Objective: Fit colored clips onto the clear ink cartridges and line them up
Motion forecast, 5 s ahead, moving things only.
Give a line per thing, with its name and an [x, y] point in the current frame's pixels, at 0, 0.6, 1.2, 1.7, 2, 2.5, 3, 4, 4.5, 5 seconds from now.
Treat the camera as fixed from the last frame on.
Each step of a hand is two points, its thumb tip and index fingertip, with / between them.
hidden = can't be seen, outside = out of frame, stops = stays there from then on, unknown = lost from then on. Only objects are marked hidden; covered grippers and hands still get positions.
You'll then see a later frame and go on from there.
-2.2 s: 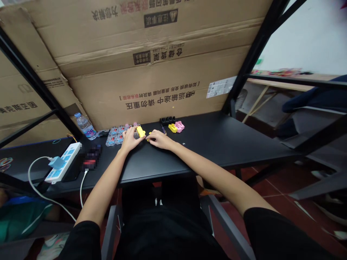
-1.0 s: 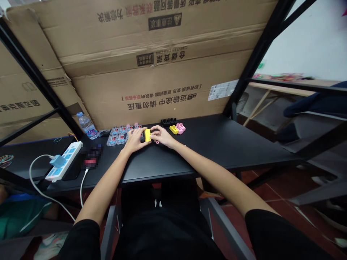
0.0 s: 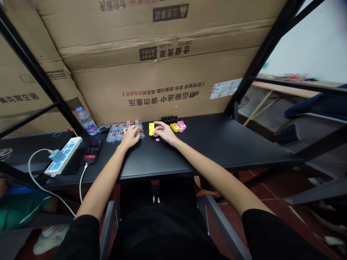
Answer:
yellow plastic clip: [151, 129] [151, 131] [150, 132] [149, 134] [148, 133] [150, 136] [154, 134] [162, 129] stops
clear cartridge with yellow tip: [141, 134] [141, 134] [141, 134] [141, 134] [141, 134] [141, 134] [141, 134] [144, 138] [145, 141] [149, 134]
left hand: [139, 133]/[143, 131] [141, 134]/[143, 133] [144, 135]/[144, 133] [147, 131]/[148, 131] [150, 130]/[149, 131] [151, 138]/[147, 139] [150, 137]/[149, 135] [145, 141]/[145, 130] [147, 145]/[148, 128] [150, 138]/[146, 120]
right hand: [154, 132]/[153, 124] [154, 133]/[153, 125] [153, 132]/[152, 125] [150, 133]/[150, 126] [151, 131]/[149, 126] [163, 126]/[161, 127] [153, 139]/[150, 134] [158, 125]/[160, 130] [155, 132]/[159, 132] [156, 132]/[154, 129]

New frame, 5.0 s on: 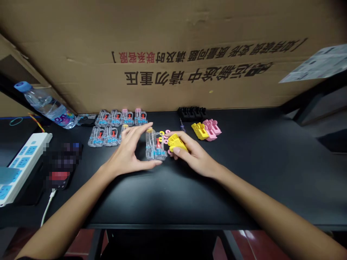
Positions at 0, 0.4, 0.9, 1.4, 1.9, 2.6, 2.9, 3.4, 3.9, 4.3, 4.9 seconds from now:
yellow plastic clip: [177, 144] [179, 156] [180, 141] [171, 154] [170, 154] [168, 156] [167, 156] [168, 157] [166, 156] [167, 156] [171, 150]
clear cartridge with yellow tip: [155, 146] [158, 157] [151, 141] [157, 151] [157, 151] [159, 152] [159, 151] [160, 152] [159, 152] [158, 155] [160, 150]
left hand: [157, 159]/[153, 123] [159, 155]/[165, 150] [152, 138]/[154, 140] [159, 148]/[160, 149] [160, 148]/[161, 148] [162, 148]/[162, 151] [162, 148]/[161, 150] [162, 149]/[162, 150] [161, 148]/[162, 151] [161, 150]/[162, 154] [163, 151]/[159, 154]
right hand: [170, 149]/[165, 138] [161, 162]/[165, 158] [169, 143]/[165, 136] [167, 146]/[163, 153] [167, 146]/[164, 155] [165, 146]/[162, 154] [165, 146]/[164, 156] [165, 146]/[164, 155] [164, 147]/[164, 156] [160, 146]/[159, 152] [164, 145]/[163, 148]

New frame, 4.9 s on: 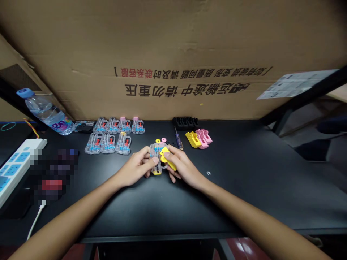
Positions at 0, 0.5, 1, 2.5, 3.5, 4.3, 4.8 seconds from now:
yellow plastic clip: [168, 157] [172, 155] [165, 144] [161, 150] [153, 139] [173, 127] [173, 125]
clear cartridge with yellow tip: [157, 157] [160, 152] [154, 140] [155, 145] [145, 136] [168, 125] [167, 125]
left hand: [160, 158]/[156, 161] [160, 162]/[155, 167] [152, 148]/[145, 157] [159, 158]/[149, 164] [152, 147]/[146, 160] [158, 157]/[154, 163] [157, 166]/[156, 172]
right hand: [162, 152]/[160, 155] [167, 149]/[162, 149] [168, 144]/[166, 151] [161, 156]/[162, 160] [162, 158]/[158, 145] [180, 131]/[176, 122] [177, 136]/[175, 127]

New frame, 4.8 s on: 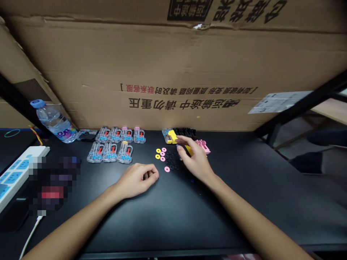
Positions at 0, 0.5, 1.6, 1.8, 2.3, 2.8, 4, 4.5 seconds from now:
yellow plastic clip: [189, 149] [189, 149] [189, 147] [189, 148] [165, 161] [154, 168] stops
small yellow ring: [158, 157] [158, 157] [158, 157] [158, 157] [158, 157] [158, 157] [159, 164] [159, 163]
left hand: [158, 175]/[157, 181] [157, 176]/[157, 182] [146, 165]/[150, 151] [149, 167]/[153, 151] [160, 180]/[157, 151] [154, 175]/[156, 157] [155, 173]/[159, 160] [159, 177]/[159, 157]
right hand: [177, 146]/[175, 137] [167, 155]/[163, 143] [188, 145]/[185, 146] [187, 146]/[184, 148] [164, 157]/[161, 156] [163, 163]/[154, 157] [158, 167]/[160, 165] [164, 158]/[163, 155]

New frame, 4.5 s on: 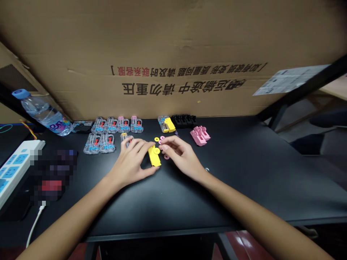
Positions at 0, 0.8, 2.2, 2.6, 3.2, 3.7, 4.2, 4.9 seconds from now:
yellow plastic clip: [155, 156] [147, 145] [152, 154] [153, 154] [155, 158] [163, 147] stops
clear cartridge with yellow tip: [126, 140] [126, 140] [126, 140] [126, 140] [126, 140] [130, 145] [141, 151] [143, 143]
small yellow ring: [157, 139] hidden [156, 153] [157, 154] hidden hidden hidden hidden
left hand: [157, 165]/[156, 146] [140, 134]/[155, 146] [150, 142]/[152, 144] [152, 144]/[152, 144] [154, 147]/[155, 148] [130, 140]/[128, 131] [149, 159]/[142, 138] [143, 151]/[142, 150]
right hand: [162, 146]/[160, 143] [156, 160]/[151, 161] [158, 154]/[157, 153] [157, 157]/[160, 147] [157, 164]/[152, 150] [161, 153]/[162, 143] [161, 153]/[164, 139] [161, 151]/[161, 143]

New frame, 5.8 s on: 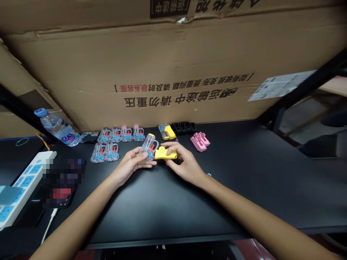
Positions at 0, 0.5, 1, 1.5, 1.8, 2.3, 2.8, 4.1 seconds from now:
yellow plastic clip: [166, 153] [164, 159] [164, 159] [164, 159] [164, 156] [161, 153] [163, 148] [165, 146]
clear cartridge with yellow tip: [149, 147] [154, 152] [152, 152] [155, 151] [154, 150] [149, 150] [154, 144] [150, 143]
left hand: [151, 154]/[151, 152] [158, 160]/[155, 157] [158, 160]/[156, 155] [157, 161]/[157, 155] [152, 154]/[151, 143] [152, 154]/[152, 159] [156, 158]/[152, 156] [149, 152]/[147, 159]
right hand: [168, 160]/[168, 156] [167, 164]/[164, 163] [162, 163]/[157, 151] [162, 163]/[158, 153] [161, 161]/[160, 149] [161, 157]/[160, 157] [163, 153]/[162, 155] [166, 149]/[165, 155]

